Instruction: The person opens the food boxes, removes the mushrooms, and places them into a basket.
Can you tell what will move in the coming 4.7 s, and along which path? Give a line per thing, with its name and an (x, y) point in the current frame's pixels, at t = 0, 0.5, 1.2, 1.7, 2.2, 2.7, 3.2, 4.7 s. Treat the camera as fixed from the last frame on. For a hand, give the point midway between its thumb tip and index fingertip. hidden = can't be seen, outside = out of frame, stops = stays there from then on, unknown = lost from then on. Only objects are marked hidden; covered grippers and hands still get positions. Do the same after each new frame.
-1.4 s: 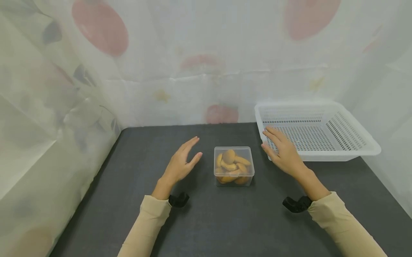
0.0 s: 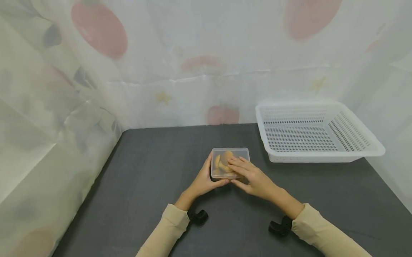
clear hinged food box lid: (230, 163) (228, 162) (228, 162) (228, 162) (229, 160) (229, 159) (230, 159) (229, 153)
right hand: (226, 175) (224, 174) (223, 173) (223, 173) (224, 171) (224, 168) (226, 168) (239, 167)

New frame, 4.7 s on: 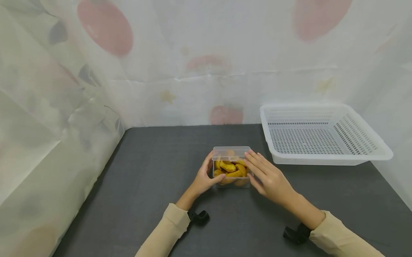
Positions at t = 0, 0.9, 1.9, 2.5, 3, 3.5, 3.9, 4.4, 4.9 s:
clear hinged food box lid: (232, 153) (231, 142) (231, 136) stops
right hand: (241, 168) (241, 147) (237, 132) (235, 127) (237, 126) (243, 130) (240, 144) (229, 156) (224, 157)

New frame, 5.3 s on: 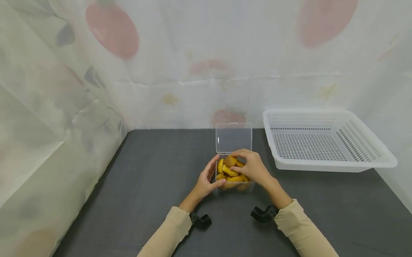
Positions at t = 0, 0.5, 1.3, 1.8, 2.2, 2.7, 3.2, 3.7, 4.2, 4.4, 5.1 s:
yellow mushroom with brownish cap: (234, 162) (235, 160) (247, 147) (264, 140) (276, 137) (286, 138) (336, 152) stops
right hand: (226, 163) (228, 159) (242, 148) (259, 140) (272, 136) (282, 135) (279, 137) (268, 144) (255, 158) (251, 163) (239, 173)

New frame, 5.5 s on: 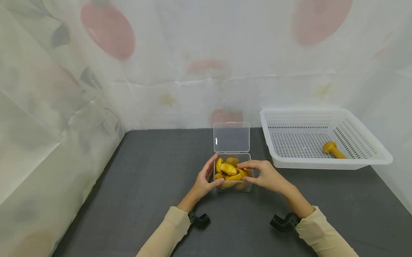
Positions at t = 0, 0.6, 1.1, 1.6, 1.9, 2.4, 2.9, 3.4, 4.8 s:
yellow mushroom with long stem: (237, 176) (236, 176) (236, 175) (236, 175) (236, 176) (235, 175) (237, 168) (244, 158) (284, 140)
right hand: (236, 174) (236, 175) (235, 173) (236, 174) (236, 174) (236, 171) (240, 164) (250, 155) (292, 138)

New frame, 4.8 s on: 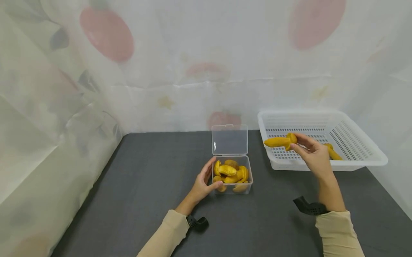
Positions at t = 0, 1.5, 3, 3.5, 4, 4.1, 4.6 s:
yellow mushroom with long stem: (281, 142) (281, 153) stops
right hand: (289, 140) (275, 147) (231, 170) (227, 172) stops

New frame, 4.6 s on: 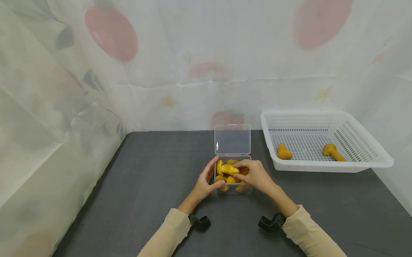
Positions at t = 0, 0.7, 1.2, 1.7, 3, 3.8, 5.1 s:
yellow mushroom with thick stem: (228, 169) (228, 166) (233, 165) (240, 160) (273, 140) (286, 137) hidden
right hand: (229, 173) (231, 169) (236, 167) (243, 162) (279, 144) (291, 140) (266, 149)

